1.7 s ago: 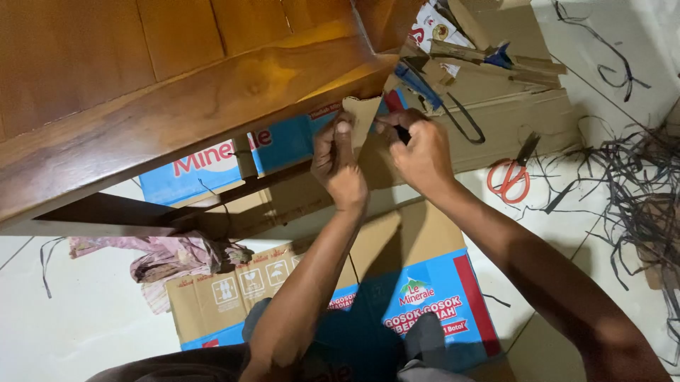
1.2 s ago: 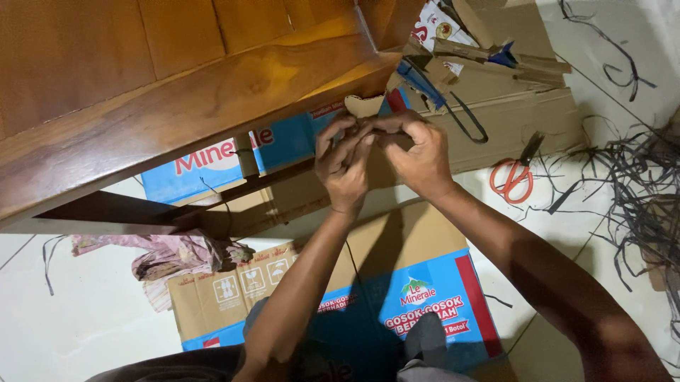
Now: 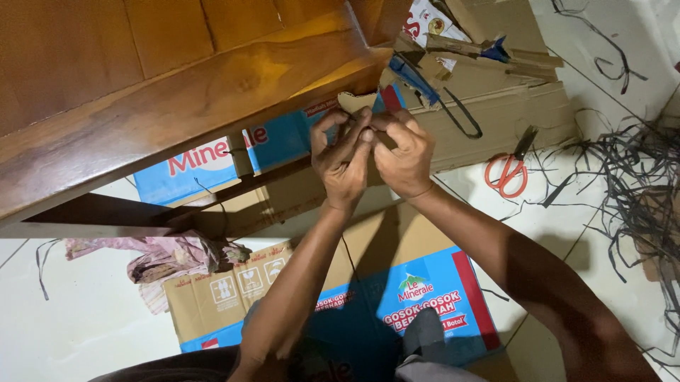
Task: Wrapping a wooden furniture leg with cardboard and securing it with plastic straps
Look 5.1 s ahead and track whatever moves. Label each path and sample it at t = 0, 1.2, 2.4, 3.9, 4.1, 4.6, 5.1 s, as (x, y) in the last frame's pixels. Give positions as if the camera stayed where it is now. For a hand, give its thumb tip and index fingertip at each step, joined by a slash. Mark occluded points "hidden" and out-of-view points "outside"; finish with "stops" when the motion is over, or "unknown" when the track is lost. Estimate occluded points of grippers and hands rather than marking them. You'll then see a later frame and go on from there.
left hand: (363, 131)/(362, 113) (352, 119)/(357, 116) (353, 122)/(355, 118) (356, 130)/(359, 130) (346, 128)/(352, 128) (349, 131)/(353, 132) (353, 135)/(364, 136)
right hand: (369, 125)/(367, 124) (369, 139)/(379, 145) (368, 120)/(378, 119) (372, 128)/(377, 120) (382, 125)/(380, 117) (389, 132)/(398, 138) (384, 140)/(396, 160)

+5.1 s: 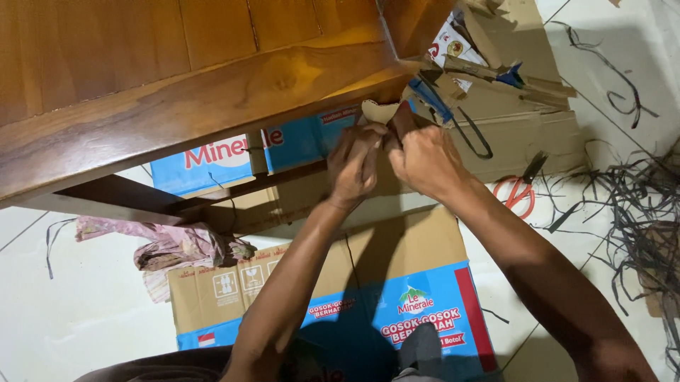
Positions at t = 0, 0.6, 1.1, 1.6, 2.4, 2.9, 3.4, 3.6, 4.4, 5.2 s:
left hand: (374, 140)/(384, 142) (366, 139)/(374, 141) (365, 137)/(370, 139) (371, 139)/(381, 143) (372, 145)/(382, 137) (369, 134)/(379, 133) (367, 138)/(374, 136) (365, 139)/(369, 136) (374, 135)/(376, 133) (372, 131)/(369, 127)
right hand: (400, 149)/(411, 169) (397, 130)/(395, 134) (391, 126)/(397, 127) (394, 126)/(392, 131) (413, 136)/(412, 140) (394, 132)/(394, 132) (388, 128)/(388, 128) stops

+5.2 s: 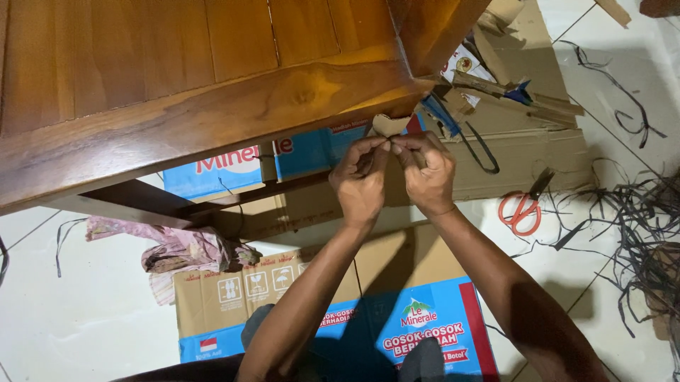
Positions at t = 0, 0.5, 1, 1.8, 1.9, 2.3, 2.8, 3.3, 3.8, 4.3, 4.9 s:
short black plastic strap: (390, 139) (394, 140) (396, 145) (403, 144) (405, 141) (397, 137) (401, 139) (407, 140) (407, 138) stops
left hand: (383, 145)/(380, 141) (383, 153)/(390, 149) (381, 147)/(390, 145) (395, 145)/(404, 140) (398, 145)/(403, 139) (379, 143)/(389, 143) (396, 132)/(404, 127) (400, 146)/(405, 141) (390, 141)/(400, 136) (393, 141)/(395, 135) (392, 138)/(391, 138)
right hand: (397, 145)/(396, 141) (396, 145)/(392, 145) (397, 148)/(396, 148) (401, 143)/(401, 146) (407, 143)/(406, 147) (399, 143)/(401, 144) (401, 146)/(403, 145) (402, 142)/(404, 145) (405, 140)/(416, 145) (400, 145)/(409, 144) (404, 146)/(406, 144)

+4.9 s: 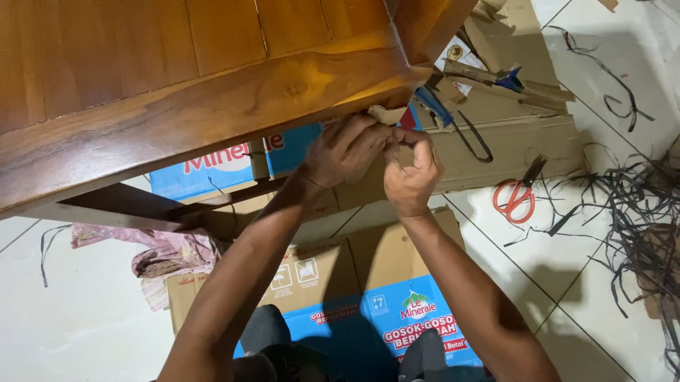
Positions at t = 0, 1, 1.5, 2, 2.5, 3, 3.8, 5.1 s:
left hand: (385, 131)/(384, 132) (381, 136)/(381, 132) (380, 133)/(381, 134) (384, 135)/(385, 133) (383, 136)/(383, 133) (378, 132)/(380, 132) (391, 141)/(388, 149) (397, 139)/(383, 123)
right hand: (397, 139)/(398, 136) (391, 141)/(388, 142) (389, 137)/(388, 139) (393, 139)/(390, 139) (399, 138)/(397, 137) (399, 142)/(398, 141) (397, 144)/(397, 138) (419, 186)/(427, 189)

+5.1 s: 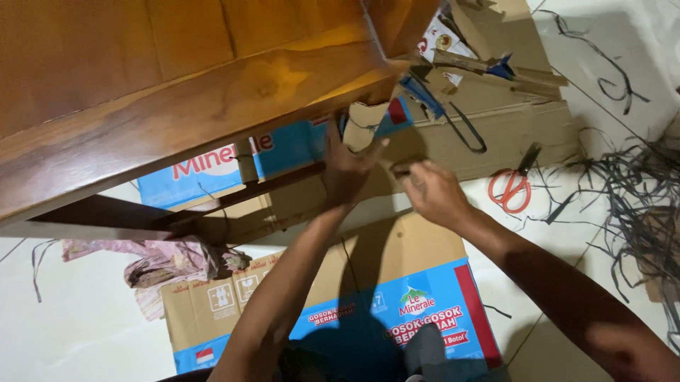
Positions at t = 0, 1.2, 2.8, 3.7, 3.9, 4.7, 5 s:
long black plastic strap: hidden (570, 202) (472, 207) (386, 190) (376, 172) (379, 146) (374, 140)
left hand: (381, 135)/(364, 120) (480, 250)/(479, 228) (379, 148)/(385, 162) (393, 194)/(389, 195) (365, 170)/(356, 155) (361, 155)/(350, 113) (362, 153)/(346, 117)
right hand: (406, 182)/(414, 185) (536, 222)/(542, 209) (579, 257)/(582, 254) (388, 194)/(399, 189) (401, 179)/(420, 190) (353, 152)/(358, 136) (342, 146)/(339, 125)

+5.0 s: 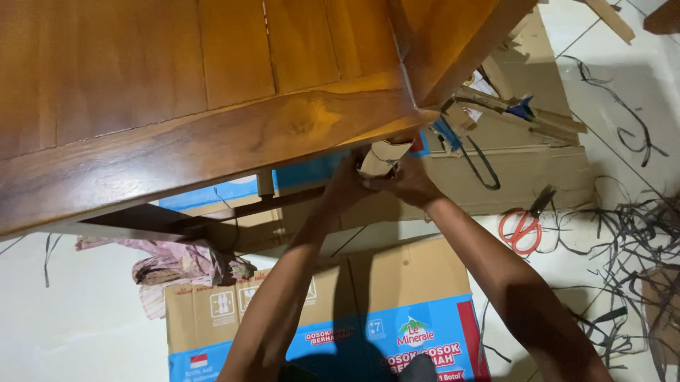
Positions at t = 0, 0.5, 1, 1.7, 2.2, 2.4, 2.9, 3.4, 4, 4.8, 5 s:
long black plastic strap: (394, 173) (357, 166) (363, 184) (433, 246) (411, 270) (413, 278) (410, 268) (419, 271) (419, 268) (425, 280) (414, 274)
left hand: (382, 185)/(369, 148) (344, 161)/(342, 164) (361, 200)/(360, 195) (367, 230)/(375, 219) (394, 194)/(392, 186) (396, 198)/(391, 195) (378, 186)/(377, 178) (380, 196)/(389, 186) (381, 209)/(374, 200) (382, 192)/(381, 195) (380, 195)/(377, 198)
right hand: (365, 179)/(364, 159) (359, 183)/(363, 153) (380, 182)/(389, 181) (387, 182)/(392, 178) (401, 206)/(401, 214) (395, 208)/(394, 203) (392, 195)/(386, 193) (391, 201)/(381, 185) (390, 211)/(382, 195) (389, 230)/(399, 239) (392, 231)/(401, 235)

